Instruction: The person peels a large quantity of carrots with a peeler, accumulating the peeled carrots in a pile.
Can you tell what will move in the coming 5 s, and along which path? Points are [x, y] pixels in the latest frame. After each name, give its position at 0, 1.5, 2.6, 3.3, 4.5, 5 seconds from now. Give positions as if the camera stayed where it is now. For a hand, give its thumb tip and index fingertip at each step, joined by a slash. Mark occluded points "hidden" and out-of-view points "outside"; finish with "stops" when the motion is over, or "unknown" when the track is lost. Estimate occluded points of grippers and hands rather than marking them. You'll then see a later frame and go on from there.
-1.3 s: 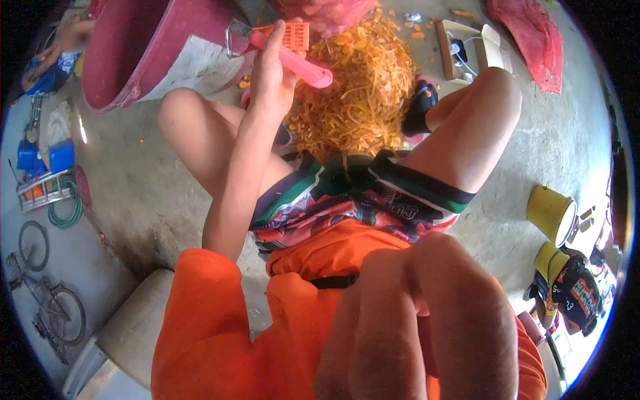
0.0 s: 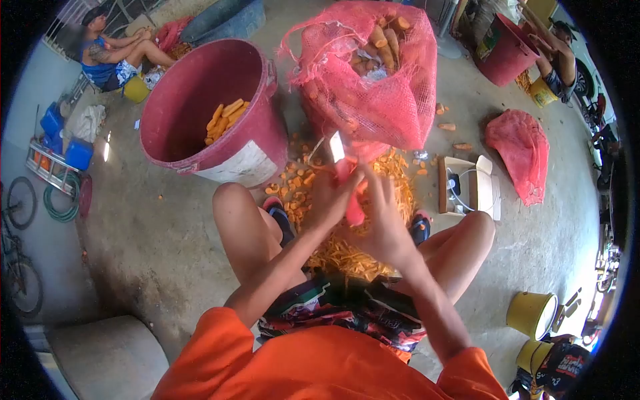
pink-handled knife: [343, 172] [392, 125] [357, 138] [346, 141] [401, 114] [406, 121]
orange peeler: [338, 168] [362, 154] [352, 172] [352, 180] [368, 141] [371, 146]
short thick carrot: hidden [316, 137] [333, 130] [326, 132] [340, 167] [339, 160]
left hand: [361, 167]/[363, 163] [318, 131]/[317, 112] [347, 135]/[325, 120] [333, 140]/[316, 128] [338, 192]/[341, 143] [341, 183]/[341, 132]
right hand: [349, 219]/[368, 162] [385, 142]/[377, 131] [365, 160]/[357, 129] [353, 156]/[350, 138] [372, 146]/[370, 131] [372, 149]/[371, 134]

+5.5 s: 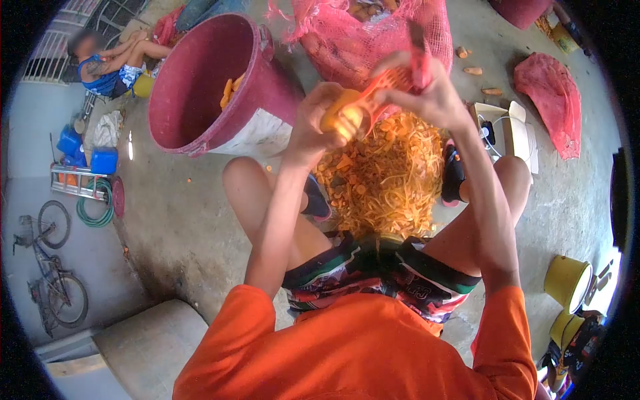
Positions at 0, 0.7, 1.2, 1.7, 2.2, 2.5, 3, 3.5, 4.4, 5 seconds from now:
pink-handled knife: [419, 55] [420, 62] [444, 39] [424, 65] [419, 64] [442, 36] [422, 64] [432, 46] [437, 53] [451, 38]
orange peeler: [378, 92] [377, 100] [399, 68] [379, 99] [375, 101] [400, 69] [378, 100] [390, 78] [389, 91] [404, 69]
short thick carrot: [342, 114] [344, 114] [339, 123] [342, 115] [345, 119] [337, 117] [342, 113] [348, 128] [346, 115] [345, 127]
left hand: [342, 143]/[343, 86] [348, 144]/[342, 86] [338, 159]/[342, 93] [346, 150]/[345, 87] [347, 156]/[345, 93] [339, 155]/[346, 91] [348, 148]/[343, 85] [352, 168]/[351, 99] [352, 155]/[348, 86] [340, 167]/[348, 95]
right hand: [380, 94]/[379, 78] [382, 99]/[377, 80] [402, 65]/[398, 49] [379, 94]/[376, 78] [375, 108]/[370, 88] [397, 70]/[392, 57] [383, 97]/[376, 79] [390, 83]/[387, 68] [390, 91]/[385, 74] [402, 68]/[398, 54]

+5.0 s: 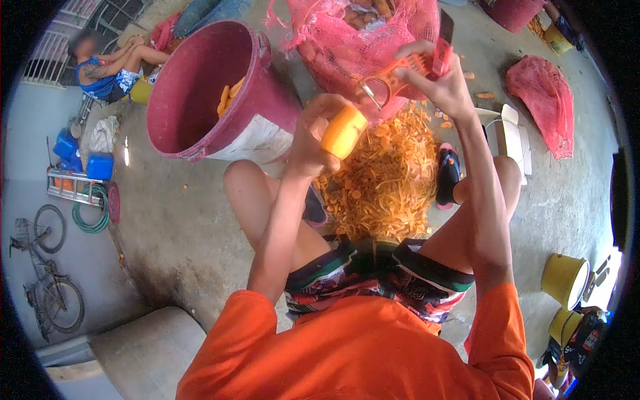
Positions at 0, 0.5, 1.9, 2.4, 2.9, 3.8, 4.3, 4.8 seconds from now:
pink-handled knife: [443, 45] [442, 54] [419, 63] [440, 49] [363, 107] [378, 112] [345, 127] [376, 117]
orange peeler: [398, 75] [392, 84] [382, 99] [398, 77] [378, 128] [381, 133] [360, 152] [388, 145]
short thick carrot: [343, 131] [333, 115] [350, 131] [335, 118] [332, 107] [333, 135] [322, 121] [302, 127]
left hand: [339, 169]/[345, 100] [335, 147]/[337, 90] [358, 164]/[348, 104] [325, 146]/[341, 94] [349, 110]/[349, 113] [349, 148]/[341, 146] [342, 125]/[328, 124] [327, 134]/[318, 130]
right hand: [396, 74]/[393, 61] [392, 81]/[394, 65] [381, 94]/[378, 81] [394, 74]/[395, 59] [378, 117]/[373, 99] [380, 118]/[387, 117] [362, 139]/[352, 125] [380, 127]/[384, 118]

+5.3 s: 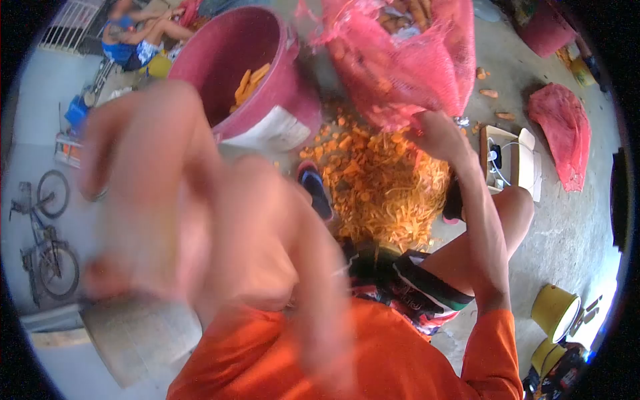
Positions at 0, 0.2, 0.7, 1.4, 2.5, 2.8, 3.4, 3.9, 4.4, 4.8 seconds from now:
pink-handled knife: [405, 116] [404, 117] [409, 122] [427, 114] [364, 114] [390, 106] [381, 119] [405, 113] [402, 113] [389, 115]
orange peeler: [416, 150] [413, 151] [416, 154] [446, 156] [376, 141] [398, 138] [394, 150] [411, 144] [400, 145] [397, 145]
long tapered carrot: hidden hidden hidden hidden [345, 107] [346, 124] [349, 116] [350, 102] [345, 109] [359, 114]
left hand: [92, 254]/[98, 213] [83, 301]/[89, 315] [121, 361]/[122, 354] [433, 15]/[416, 20] [353, 116]/[353, 109] [349, 134]/[352, 127] [361, 122]/[357, 117] [336, 111]/[333, 99] [344, 99]/[347, 93] [366, 119]/[360, 108]
right hand: [412, 135]/[417, 126] [409, 138]/[415, 128] [412, 140]/[420, 129] [439, 144]/[447, 138] [379, 129]/[378, 112] [396, 117]/[403, 117] [388, 125]/[389, 118] [410, 120]/[410, 117] [397, 121]/[398, 112] [394, 127]/[393, 115]

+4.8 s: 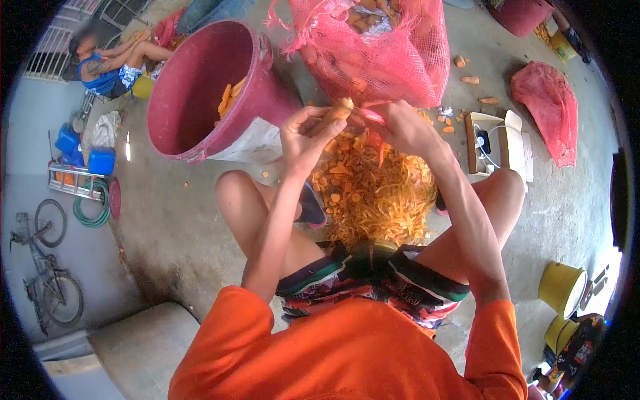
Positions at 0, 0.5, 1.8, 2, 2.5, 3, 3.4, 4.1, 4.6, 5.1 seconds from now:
pink-handled knife: [366, 114] [399, 91] [419, 69] [389, 107] [422, 71] [390, 105] [424, 69] [429, 65] [407, 90] [409, 93]
orange peeler: [377, 143] [366, 127] [379, 98] [354, 132] [377, 98] [357, 130] [383, 96] [385, 93] [367, 113] [368, 121]
long tapered carrot: [333, 117] [333, 134] [337, 145] [340, 144] [338, 144] [338, 144] [337, 145] [336, 143] [340, 148] [343, 148]
left hand: [340, 122]/[334, 111] [327, 110]/[333, 99] [331, 123]/[346, 116] [334, 117]/[344, 109] [337, 117]/[352, 112] [336, 117]/[351, 111] [338, 117]/[353, 114] [334, 112]/[350, 113] [339, 114]/[354, 114] [345, 114]/[359, 112]
right hand: [372, 125]/[370, 113] [372, 128]/[366, 109] [380, 97]/[377, 82] [359, 128]/[354, 108] [384, 90]/[383, 79] [361, 123]/[357, 111] [388, 91]/[386, 78] [386, 90]/[384, 78] [372, 120]/[368, 109] [371, 121]/[368, 106]

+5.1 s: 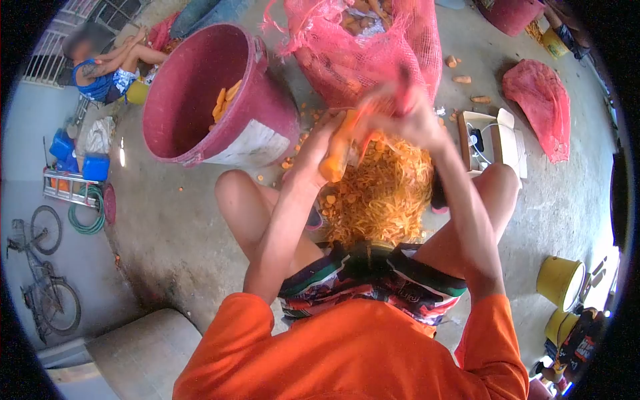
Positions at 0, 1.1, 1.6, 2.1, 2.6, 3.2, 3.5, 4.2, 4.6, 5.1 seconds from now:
pink-handled knife: [404, 92] [404, 83] [423, 63] [391, 112] [421, 69] [399, 103] [394, 109] [418, 77] [412, 74] [413, 76]
orange peeler: [364, 120] [368, 106] [382, 85] [357, 138] [379, 96] [363, 124] [360, 130] [383, 95] [381, 103] [377, 101]
right hand: [367, 119]/[364, 105] [375, 98]/[372, 91] [379, 90]/[378, 80] [359, 133]/[354, 117] [382, 93]/[382, 79] [367, 122]/[363, 106] [365, 123]/[362, 110] [392, 86]/[391, 64] [381, 91]/[383, 77] [374, 101]/[374, 85]

